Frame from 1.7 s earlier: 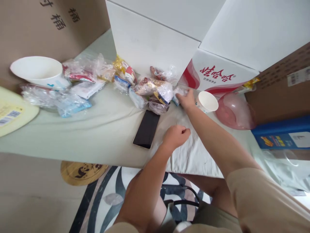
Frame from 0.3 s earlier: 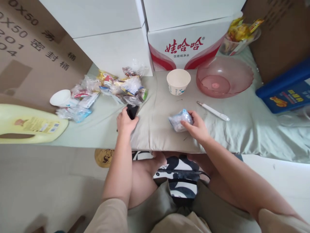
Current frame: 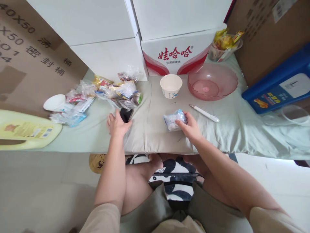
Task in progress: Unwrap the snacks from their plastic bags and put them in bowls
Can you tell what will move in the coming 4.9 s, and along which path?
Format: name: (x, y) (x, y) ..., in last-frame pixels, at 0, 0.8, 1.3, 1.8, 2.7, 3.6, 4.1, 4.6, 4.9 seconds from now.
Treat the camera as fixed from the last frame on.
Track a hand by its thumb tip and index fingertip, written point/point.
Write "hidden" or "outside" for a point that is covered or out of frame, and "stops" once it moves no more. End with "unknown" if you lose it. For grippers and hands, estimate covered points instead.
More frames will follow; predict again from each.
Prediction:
light blue snack packet: (175, 120) (155, 111) (159, 110) (168, 119) (165, 121) (167, 121) (171, 122) (214, 73) (201, 90)
clear plastic wrap: (174, 121) (154, 112) (157, 110) (168, 120) (172, 121) (166, 129) (161, 132) (166, 125) (168, 127)
white utility knife: (204, 113) (201, 112) (161, 115) (192, 110) (195, 112) stops
left hand: (131, 120)/(119, 108) (152, 116)/(147, 106) (155, 116)/(150, 104) (163, 119)/(160, 111) (150, 120)/(149, 112) (158, 126)/(158, 119) (154, 115)/(153, 117) stops
right hand: (176, 120)/(179, 116) (205, 117)/(206, 115) (168, 119)/(166, 121) (197, 115)/(197, 108) (193, 120)/(189, 112) (175, 127)/(173, 116) (170, 129)/(165, 118) (206, 83)/(205, 71) (187, 108)/(184, 101)

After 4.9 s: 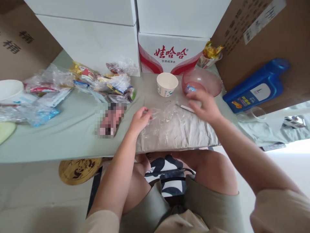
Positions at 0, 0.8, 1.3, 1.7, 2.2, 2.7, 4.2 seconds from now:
clear plastic wrap: (166, 124) (169, 121) (176, 119) (175, 116) (175, 116) (172, 121) (177, 132)
left hand: (154, 112)/(151, 113) (160, 150)/(169, 136) (155, 133)/(157, 131) (147, 116)/(147, 118) (153, 121)/(150, 116) (150, 115)/(149, 115) (161, 121)/(162, 112)
right hand: (186, 105)/(182, 99) (183, 149)/(174, 133) (203, 123)/(197, 123) (199, 125)/(194, 126) (203, 115)/(199, 119) (197, 118)/(195, 121) (195, 142)/(188, 128)

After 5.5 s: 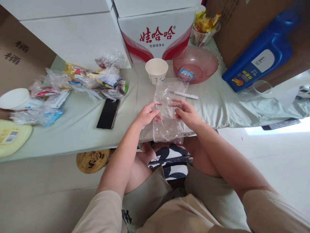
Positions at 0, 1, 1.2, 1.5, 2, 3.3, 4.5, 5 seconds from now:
clear plastic wrap: (169, 111) (167, 115) (163, 111) (166, 107) (169, 111) (181, 101) (133, 48) hidden
left hand: (161, 109)/(162, 104) (159, 111)/(156, 104) (160, 109)/(154, 97) (161, 108)/(160, 103) (156, 105)/(156, 108) (181, 103)/(175, 99) (129, 54)/(128, 52) (119, 86)/(112, 75)
right hand: (173, 111)/(170, 101) (173, 108)/(176, 97) (175, 106)/(183, 90) (173, 107)/(174, 104) (186, 104)/(183, 111) (186, 105)/(187, 103) (177, 107)/(175, 107) (176, 107)/(175, 107)

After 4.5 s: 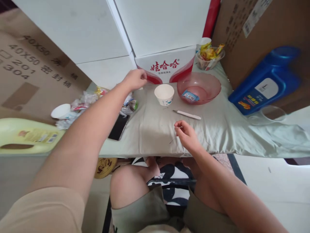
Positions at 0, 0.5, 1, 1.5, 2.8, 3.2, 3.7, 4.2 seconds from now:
white utility knife: (187, 115) (187, 115) (187, 115) (187, 115) (170, 125) (166, 129) (188, 117) (190, 121)
blue and yellow snack packets: hidden (129, 97) (146, 105) (171, 134) (158, 122) (144, 116) (165, 123) (163, 126)
clear plastic wrap: hidden (130, 96) (147, 103) (172, 133) (159, 121) (145, 116) (164, 121) (158, 124)
left hand: (140, 82)/(140, 80) (131, 104)/(128, 95) (144, 112)/(145, 102) (169, 134)/(170, 127) (163, 129)/(156, 116) (150, 118)/(141, 112) (157, 120)/(153, 116) (155, 121)/(152, 115)
right hand: (175, 128)/(175, 128) (174, 128)/(175, 127) (178, 128)/(178, 127) (178, 129)/(176, 124) (174, 129)/(172, 133) (174, 132)/(172, 135) (193, 123)/(192, 119) (170, 132)/(167, 119)

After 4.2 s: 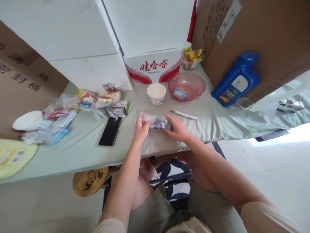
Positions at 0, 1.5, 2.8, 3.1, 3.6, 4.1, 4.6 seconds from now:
blue and yellow snack packets: (160, 124) (168, 126) (165, 125) (164, 123) (173, 117) (194, 84) (197, 93)
clear plastic wrap: (155, 122) (163, 130) (166, 141) (168, 143) (164, 141) (164, 133) (167, 135)
left hand: (151, 119)/(147, 114) (147, 127)/(149, 126) (155, 126)/(157, 126) (157, 124)/(156, 125) (156, 123)/(155, 122) (154, 119)/(153, 119) (156, 119)/(156, 120)
right hand: (167, 128)/(163, 116) (183, 136)/(178, 136) (170, 130)/(163, 122) (169, 128)/(165, 120) (172, 124)/(171, 117) (198, 89)/(192, 83) (188, 125)/(178, 120)

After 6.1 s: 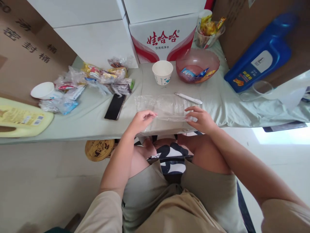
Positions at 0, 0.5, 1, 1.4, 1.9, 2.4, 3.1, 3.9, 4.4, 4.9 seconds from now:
clear plastic wrap: (164, 108) (169, 107) (167, 115) (166, 117) (168, 116) (163, 123) (165, 111) (162, 115) (163, 110) (165, 105)
left hand: (154, 119)/(157, 119) (143, 103)/(142, 106) (146, 103)/(144, 106) (144, 105)/(144, 107) (149, 107)/(150, 101) (155, 109)/(154, 100) (161, 107)/(162, 103) (156, 100)/(155, 103) (161, 107)/(160, 99) (160, 102)/(159, 101)
right hand: (186, 118)/(184, 117) (192, 106)/(192, 109) (190, 104)/(190, 105) (192, 106)/(193, 105) (193, 117)/(187, 105) (167, 119)/(165, 113) (170, 111)/(167, 107) (177, 104)/(173, 108) (170, 100)/(170, 96) (170, 102)/(171, 101)

